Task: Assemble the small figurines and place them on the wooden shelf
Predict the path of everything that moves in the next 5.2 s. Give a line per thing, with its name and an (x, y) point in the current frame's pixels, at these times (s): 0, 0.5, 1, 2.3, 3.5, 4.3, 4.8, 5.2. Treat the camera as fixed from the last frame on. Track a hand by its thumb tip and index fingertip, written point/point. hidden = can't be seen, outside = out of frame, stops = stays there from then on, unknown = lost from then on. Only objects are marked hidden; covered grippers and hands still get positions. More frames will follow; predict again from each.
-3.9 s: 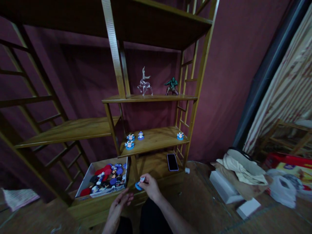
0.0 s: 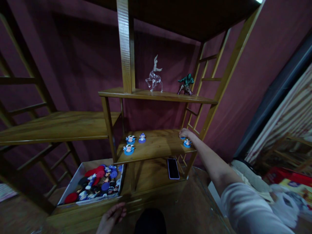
left hand: (123, 208)/(125, 205) (123, 208)/(125, 205) (123, 208)/(124, 206) (118, 210)/(120, 207) (97, 220)/(99, 214) (80, 184)/(75, 182) (67, 186)/(63, 184) (63, 185)/(60, 182)

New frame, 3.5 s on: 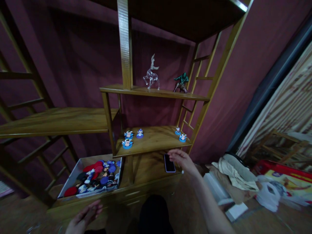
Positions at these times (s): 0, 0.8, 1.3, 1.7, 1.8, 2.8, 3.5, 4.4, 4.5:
round purple figurine base: hidden hidden hidden hidden hidden hidden (96, 169) (84, 164) (80, 169)
left hand: (99, 207)/(100, 203) (80, 177)/(74, 175) (66, 180)/(63, 178) (63, 179)/(59, 176) (63, 179)/(59, 175) (60, 179)/(58, 175) (64, 177)/(62, 173) (75, 170)/(78, 168) (74, 170)/(78, 167)
right hand: (173, 154)/(170, 152) (107, 197)/(106, 198) (107, 173)/(104, 171) (109, 168)/(108, 164) (109, 168)/(109, 165) (99, 168)/(98, 165) (97, 173)/(95, 170) (82, 169)/(81, 163) (79, 172)/(76, 166)

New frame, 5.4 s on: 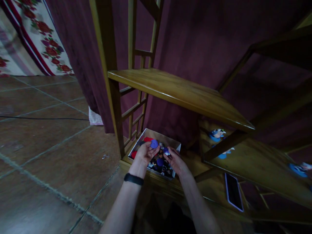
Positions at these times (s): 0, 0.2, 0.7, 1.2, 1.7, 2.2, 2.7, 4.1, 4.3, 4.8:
round purple figurine base: (154, 144) (161, 148) (169, 151) (169, 151) (167, 152) (169, 152) (169, 152) stops
small purple and white figurine: (166, 151) (171, 155) (177, 152) (175, 151) (173, 151) (174, 151) (174, 151) (172, 152) (172, 152) (167, 147)
left hand: (152, 144)/(154, 142) (160, 147)/(161, 146) (167, 150)/(169, 149) (169, 150)/(170, 150) (168, 151)/(167, 150) (169, 150)/(168, 150) (170, 150)/(168, 150) (169, 153)/(168, 152) (170, 152)/(167, 152) (165, 148)/(165, 150)
right hand: (169, 150)/(168, 148) (173, 154)/(174, 153) (179, 148)/(178, 148) (174, 150)/(175, 148) (171, 152)/(172, 148) (173, 152)/(174, 148) (173, 151)/(174, 148) (172, 154)/(171, 149) (171, 154)/(170, 150) (171, 152)/(172, 145)

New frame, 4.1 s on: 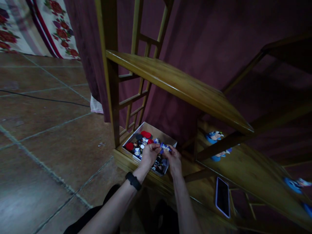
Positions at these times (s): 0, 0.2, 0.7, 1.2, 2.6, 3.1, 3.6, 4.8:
small purple and white figurine: (166, 148) (166, 148) (162, 142) (164, 143) (162, 144) (165, 143) (167, 143) (165, 149)
left hand: (163, 149)/(162, 148) (163, 148)/(161, 147) (160, 144)/(159, 145) (163, 147)/(162, 144) (159, 147)/(159, 146) (162, 146)/(161, 143) (165, 143)/(163, 139) (165, 148)/(162, 146)
right hand: (165, 150)/(165, 146) (164, 151)/(164, 146) (165, 148)/(167, 142) (166, 149)/(167, 146) (165, 148)/(163, 148) (169, 147)/(167, 144) (171, 146)/(169, 145) (169, 150)/(167, 147)

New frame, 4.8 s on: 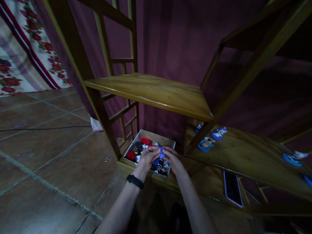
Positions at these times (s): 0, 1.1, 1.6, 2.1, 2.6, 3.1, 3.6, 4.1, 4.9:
left hand: (161, 150)/(159, 148) (159, 150)/(159, 149) (158, 149)/(158, 149) (159, 149)/(159, 149) (161, 150)/(161, 150) (164, 149)/(164, 151) (164, 149)/(164, 151) (166, 149)/(166, 152) (168, 152)/(167, 152)

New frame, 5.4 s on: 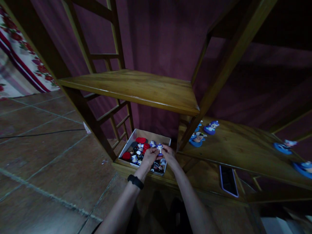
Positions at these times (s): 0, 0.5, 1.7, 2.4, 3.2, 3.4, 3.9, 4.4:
left hand: (162, 151)/(162, 152) (163, 152)/(163, 153) (162, 151)/(163, 150) (158, 146)/(159, 148) (157, 147)/(159, 148) (158, 148)/(159, 149) (162, 151)/(161, 150) (160, 150)/(162, 153)

